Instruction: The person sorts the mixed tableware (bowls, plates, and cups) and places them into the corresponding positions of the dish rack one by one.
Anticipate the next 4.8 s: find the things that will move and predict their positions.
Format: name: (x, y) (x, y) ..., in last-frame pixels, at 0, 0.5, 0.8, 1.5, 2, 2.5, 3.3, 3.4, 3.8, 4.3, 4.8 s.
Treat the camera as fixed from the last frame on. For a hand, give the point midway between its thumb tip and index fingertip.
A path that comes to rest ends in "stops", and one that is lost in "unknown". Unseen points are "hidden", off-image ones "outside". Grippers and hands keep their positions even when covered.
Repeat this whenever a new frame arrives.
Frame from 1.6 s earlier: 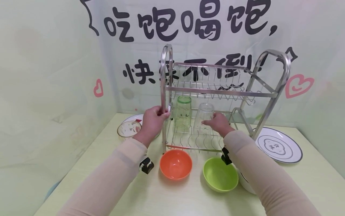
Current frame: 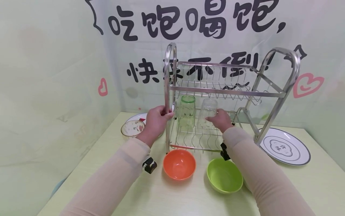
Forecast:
left hand: (169, 113) (169, 113) (169, 113) (169, 114) (169, 113) (169, 113) (162, 113) (160, 114) (153, 118) (145, 123) (139, 126)
right hand: (206, 115) (207, 113) (207, 112) (207, 112) (210, 112) (213, 111) (211, 116) (211, 117) (213, 122) (215, 130) (218, 137)

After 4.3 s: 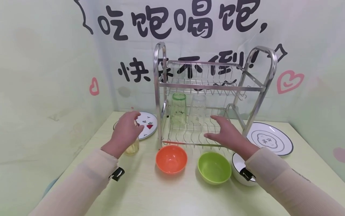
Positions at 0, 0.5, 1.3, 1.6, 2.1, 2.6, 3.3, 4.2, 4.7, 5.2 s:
yellow translucent tumbler: (130, 142) (130, 142) (130, 142) (130, 142) (131, 137) (130, 137) (129, 138) (133, 138) (137, 137) (145, 140)
left hand: (136, 120) (130, 123) (128, 130) (128, 132) (128, 132) (128, 134) (124, 138) (125, 136) (124, 135) (129, 135)
right hand: (203, 125) (206, 132) (212, 143) (213, 146) (213, 150) stops

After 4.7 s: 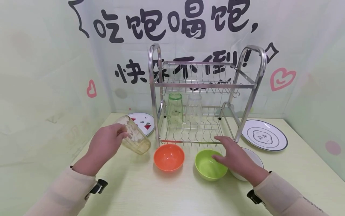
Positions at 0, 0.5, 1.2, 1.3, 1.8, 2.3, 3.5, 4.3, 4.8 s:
yellow translucent tumbler: (134, 136) (142, 138) (155, 143) (157, 142) (167, 138) (176, 135) (188, 131) (191, 130) (193, 129)
left hand: (122, 135) (127, 135) (137, 140) (138, 139) (145, 134) (153, 132) (163, 129) (167, 131) (169, 132)

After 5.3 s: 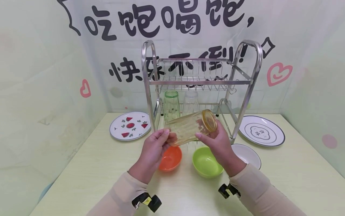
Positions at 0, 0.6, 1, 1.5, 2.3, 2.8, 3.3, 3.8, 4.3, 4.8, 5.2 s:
yellow translucent tumbler: (191, 127) (194, 126) (196, 126) (201, 124) (208, 122) (212, 118) (213, 116) (213, 117) (213, 119) stops
left hand: (166, 131) (167, 129) (159, 127) (149, 124) (144, 118) (145, 112) (147, 109) (149, 109) (150, 110) stops
right hand: (195, 125) (199, 123) (202, 123) (206, 121) (211, 118) (212, 114) (214, 111) (213, 112) (212, 113) (210, 115) (210, 116)

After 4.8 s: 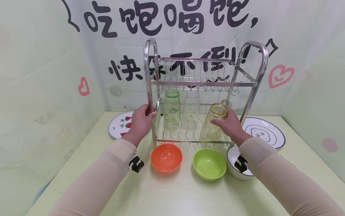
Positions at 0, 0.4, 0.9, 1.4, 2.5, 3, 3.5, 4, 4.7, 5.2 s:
yellow translucent tumbler: (214, 122) (214, 122) (213, 122) (213, 122) (213, 119) (213, 117) (213, 115) (212, 112) (210, 109) (210, 108)
right hand: (212, 116) (211, 117) (210, 116) (210, 121) (210, 117) (210, 116) (210, 114) (208, 111) (211, 109) (208, 110)

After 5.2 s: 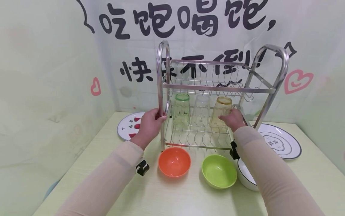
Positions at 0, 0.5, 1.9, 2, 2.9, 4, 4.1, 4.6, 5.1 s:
left hand: (162, 116) (162, 116) (162, 117) (162, 117) (162, 117) (155, 120) (153, 122) (151, 133) (156, 147)
right hand: (218, 114) (221, 112) (219, 112) (219, 112) (223, 110) (212, 117) (212, 118) (211, 130) (209, 138)

